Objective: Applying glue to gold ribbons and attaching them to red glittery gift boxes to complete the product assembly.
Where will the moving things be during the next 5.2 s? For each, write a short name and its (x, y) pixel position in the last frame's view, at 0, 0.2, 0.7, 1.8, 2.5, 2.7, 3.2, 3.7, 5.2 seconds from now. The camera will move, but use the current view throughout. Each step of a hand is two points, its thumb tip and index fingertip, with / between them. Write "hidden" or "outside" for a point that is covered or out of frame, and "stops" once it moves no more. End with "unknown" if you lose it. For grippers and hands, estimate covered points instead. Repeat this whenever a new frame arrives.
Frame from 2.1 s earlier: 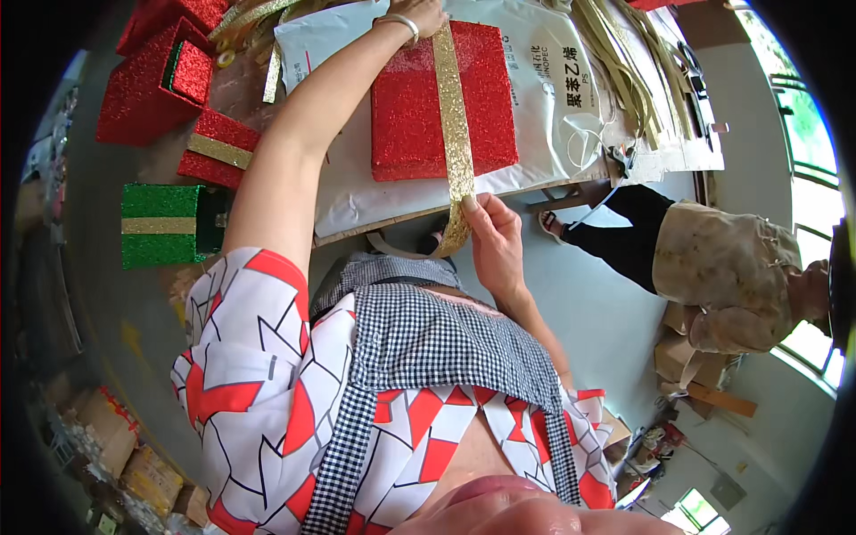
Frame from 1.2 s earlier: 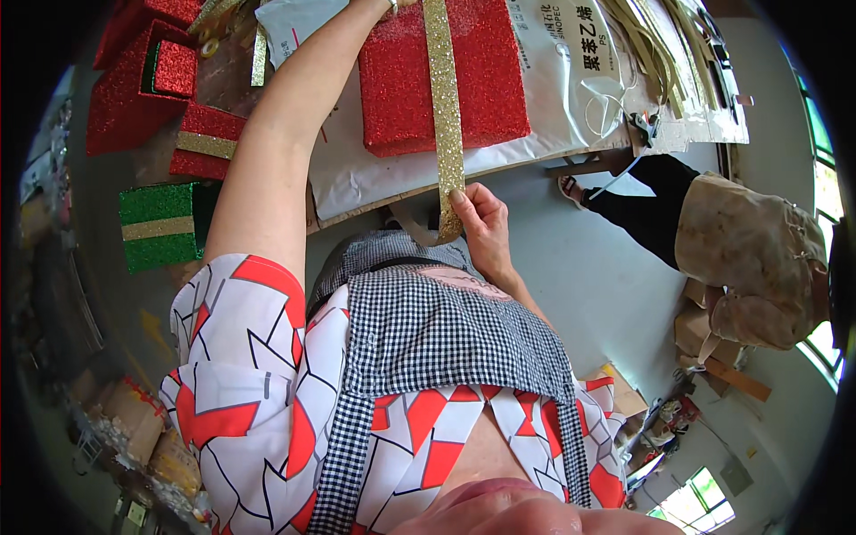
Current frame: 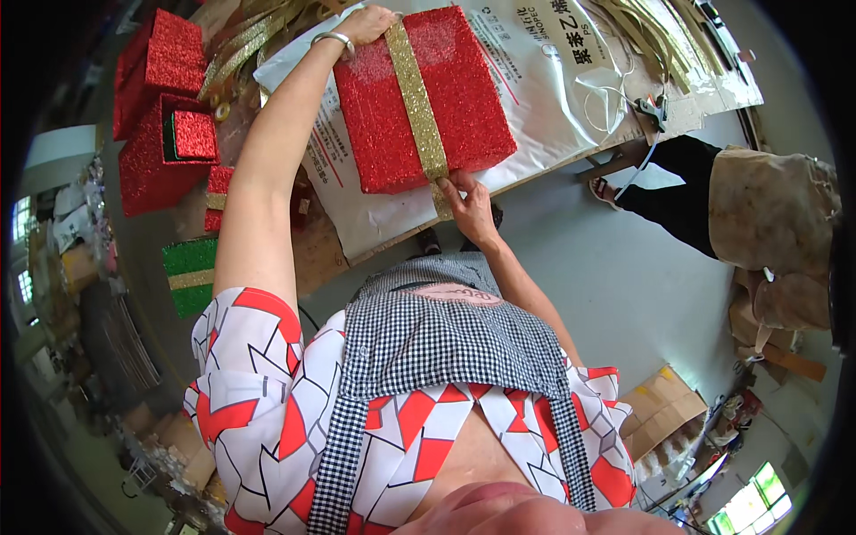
large red glitter gift box: (424, 102) (409, 104) (406, 105) (405, 106) (405, 103) (406, 103) (405, 105) (408, 106) (405, 98)
gold glitter ribbon: (419, 107) (401, 108) (399, 110) (414, 152) (386, 101) (389, 99) (393, 107) (404, 106) (406, 103)
left hand: (389, 26)/(383, 28) (384, 24)/(363, 33) (389, 26)/(374, 39) (453, 139)/(435, 59) (415, 197)/(414, 175) (419, 191)/(420, 174) (414, 195)/(421, 180) (419, 194)/(422, 171) (340, 38)/(338, 31)
right hand: (441, 183)/(445, 183) (431, 187)/(433, 188) (427, 190)/(430, 189) (426, 188)/(429, 189) (417, 191)/(417, 190) (423, 190)/(420, 188) (427, 198)/(425, 192) (430, 185)/(434, 185) (435, 160)/(422, 178)

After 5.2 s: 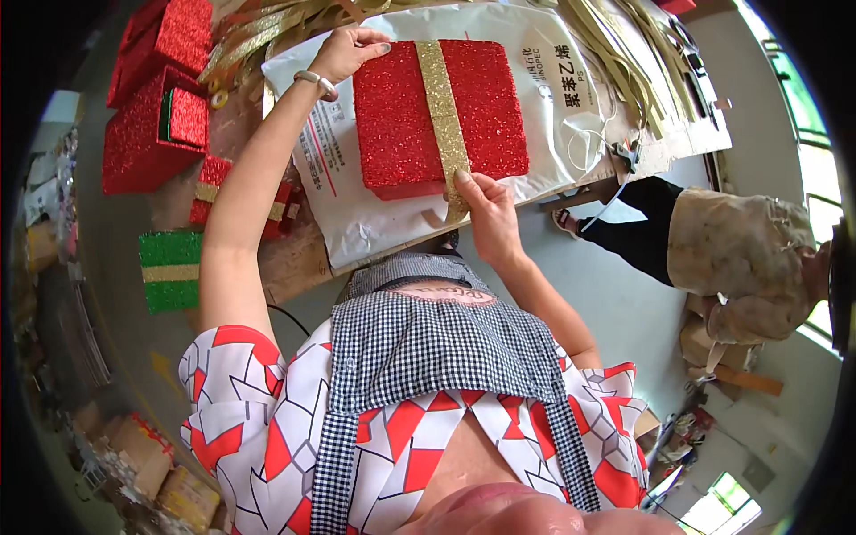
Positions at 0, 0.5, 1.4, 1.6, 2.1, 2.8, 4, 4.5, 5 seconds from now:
large red glitter gift box: (439, 116) (434, 121) (413, 126) (413, 123) (412, 122) (409, 125) (425, 116) (428, 113) (436, 90)
gold glitter ribbon: (445, 120) (437, 134) (408, 128) (417, 129) (423, 133) (419, 137) (425, 129) (430, 128) (444, 109)
left hand: (388, 48)/(384, 41) (446, 197)/(451, 206) (418, 195)/(417, 209) (422, 194)/(420, 220) (429, 192)/(420, 223) (424, 193)/(409, 227) (430, 183)/(424, 207) (420, 188)/(440, 167) (448, 166)/(463, 145)
right hand: (461, 175)/(446, 189) (451, 190)/(445, 212) (390, 55)/(400, 57) (403, 47)/(404, 46) (407, 45)/(406, 42) (401, 47)/(402, 42) (438, 200)/(444, 202) (445, 182)/(445, 180) (467, 163)/(468, 169)

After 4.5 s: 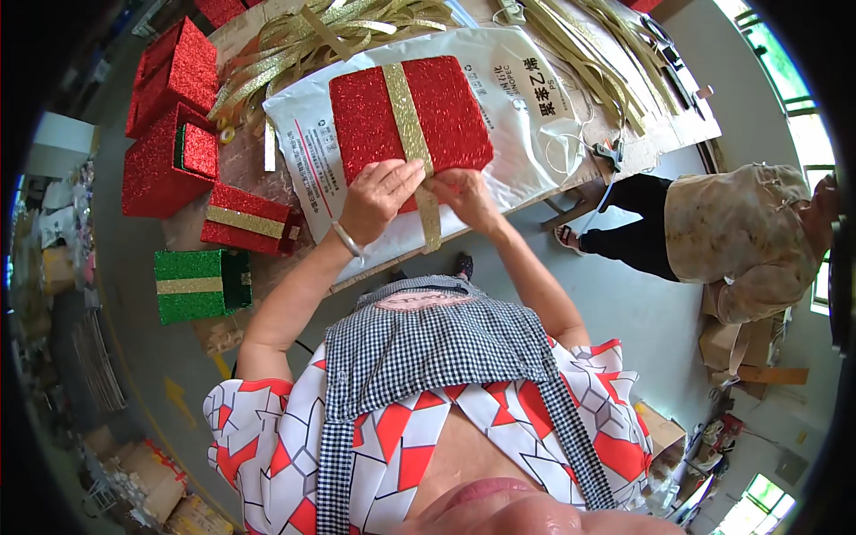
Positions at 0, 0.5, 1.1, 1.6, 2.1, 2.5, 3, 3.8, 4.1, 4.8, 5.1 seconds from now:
large red glitter gift box: (409, 127) (415, 107) (422, 108) (420, 111) (428, 108) stops
gold glitter ribbon: (411, 138) (421, 121) (423, 118) (421, 116) (400, 129) (371, 118) (353, 116) (354, 128) (365, 127) (367, 116) (368, 120)
hot glue gun: (609, 152) (609, 152) (609, 152) (608, 154) (622, 101) (540, 80) (508, 77) (475, 86) (472, 85) (473, 87) (487, 92)
left hand: (406, 188)/(421, 168) (429, 168)/(440, 149) (424, 164)/(435, 151) (424, 167)/(435, 153) (408, 109)/(405, 93) (383, 85)/(380, 78) (377, 70)/(372, 62) (376, 82)/(375, 76) (383, 80)/(386, 77) stops
right hand: (429, 184)/(430, 183) (447, 166)/(450, 173) (598, 155)/(596, 172) (602, 140)/(593, 146) (598, 115)/(602, 109) (521, 114)/(512, 108) (488, 108)/(487, 101) (470, 109)/(470, 98) (472, 107)/(478, 97) (474, 110)/(481, 99) (491, 120)/(494, 110)

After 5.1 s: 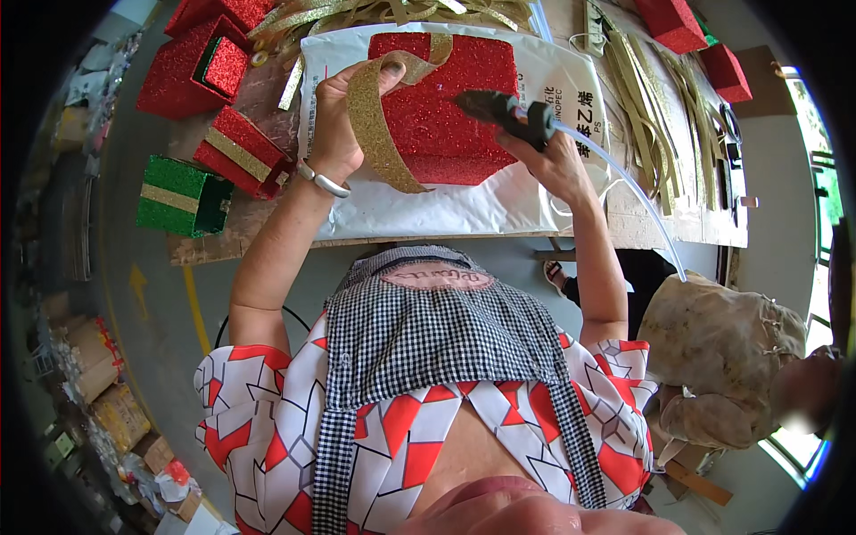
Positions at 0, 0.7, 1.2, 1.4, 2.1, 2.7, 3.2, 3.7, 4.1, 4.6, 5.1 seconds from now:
large red glitter gift box: (440, 107) (440, 107) (440, 107) (440, 107) (440, 107) (458, 115) (460, 118) (458, 124) (450, 117) stops
gold glitter ribbon: (362, 104) (361, 112) (371, 106) (351, 109) (434, 120) (457, 136) (456, 149) (456, 149) (447, 130) (453, 144) (453, 150)
hot glue gun: (506, 115) (498, 167) (520, 171) (607, 185) (626, 222) stops
left hand: (395, 72)/(402, 63) (392, 80)/(400, 70) (402, 81)/(411, 71) (376, 89)/(382, 78) (416, 117)/(434, 107) (452, 34)/(446, 36) (456, 34)/(448, 36) (453, 33)/(447, 32) (460, 36)/(461, 27) (444, 185)/(472, 110) (447, 178)/(477, 118)
right hand: (502, 144)/(513, 134) (494, 190)/(500, 176) (519, 194)/(523, 183) (594, 192)/(583, 185) (517, 168)/(499, 166) (456, 187)/(435, 206) (451, 197)/(436, 219) (446, 185)/(434, 204) (448, 170)/(436, 186) (446, 175)/(434, 189) (448, 189)/(434, 205)

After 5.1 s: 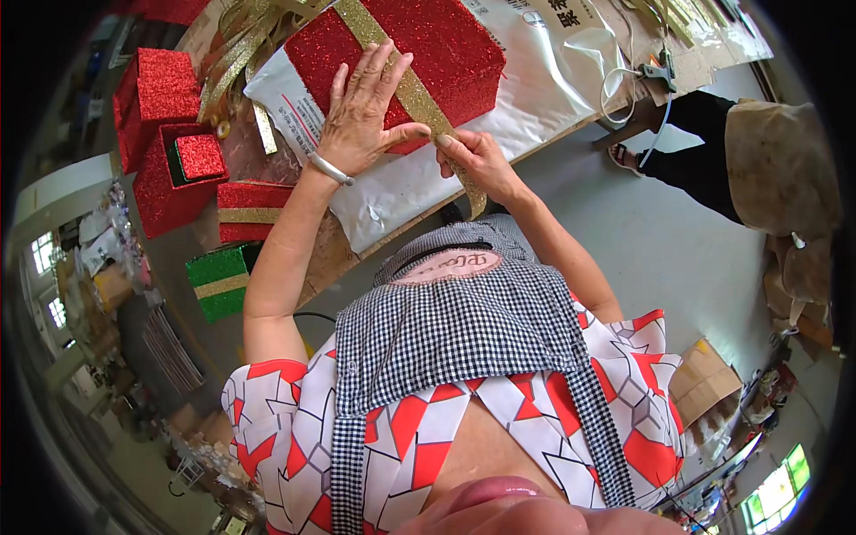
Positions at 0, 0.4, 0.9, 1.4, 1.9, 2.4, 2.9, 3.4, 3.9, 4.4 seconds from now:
large red glitter gift box: (397, 67) (389, 68) (388, 65) (386, 63) (382, 87) (399, 79) (368, 91) (358, 94) (365, 100) (363, 99)
gold glitter ribbon: (416, 98) (392, 75) (398, 73) (407, 65) (411, 78) (403, 80) (384, 94) (373, 96) (386, 101) (383, 103)
left hand: (428, 128)/(411, 54) (413, 118)/(411, 99) (414, 114)/(414, 99) (390, 124)/(385, 114) (304, 28)/(301, 25) (328, 36)/(326, 32) (428, 179)/(445, 172) (425, 165)/(437, 159) (428, 175)/(444, 182) (424, 181)/(438, 203)
right hand: (439, 137)/(440, 160) (426, 120)/(428, 140) (432, 127)/(430, 146) (435, 116)/(432, 134) (462, 131)/(457, 152) (452, 130)/(449, 140) (435, 154)/(440, 167) (340, 32)/(343, 33) (321, 45)/(324, 42) (325, 42)/(326, 39)

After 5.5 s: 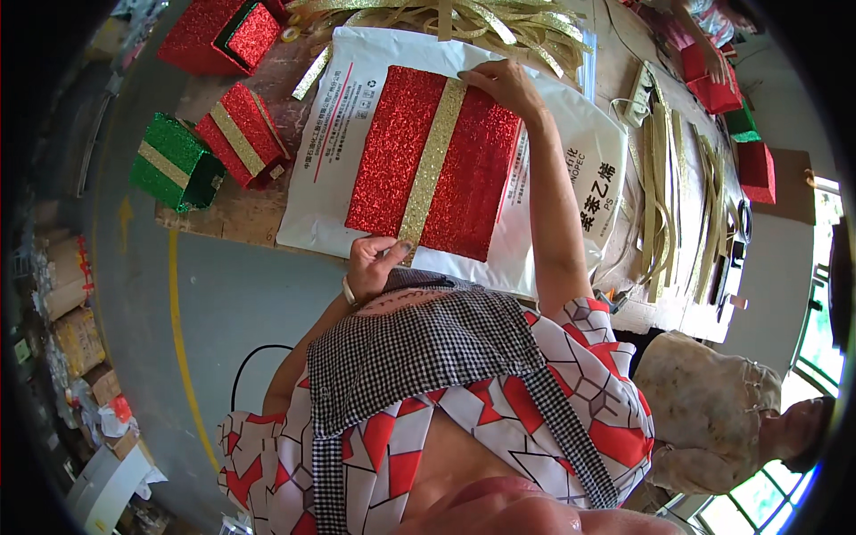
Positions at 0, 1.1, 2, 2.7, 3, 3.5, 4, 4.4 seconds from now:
large red glitter gift box: (433, 163) (441, 169) (442, 168) (432, 272) (437, 246) (441, 231) stops
gold glitter ribbon: (432, 165) (441, 169) (442, 170) (465, 190) (473, 172) (474, 145) (481, 143) (481, 146)
left hand: (408, 245)/(393, 263) (423, 241)/(433, 246) (413, 248)/(430, 237) (452, 172)/(473, 172) (457, 161)/(478, 159) (455, 148)/(471, 142) (458, 153)/(476, 147) (459, 154)/(479, 149)
right hand: (462, 77)/(466, 73) (428, 248)/(428, 259) (429, 252)/(432, 253) (476, 215)/(477, 211) (479, 195)/(487, 172) (486, 159)/(486, 151) stops

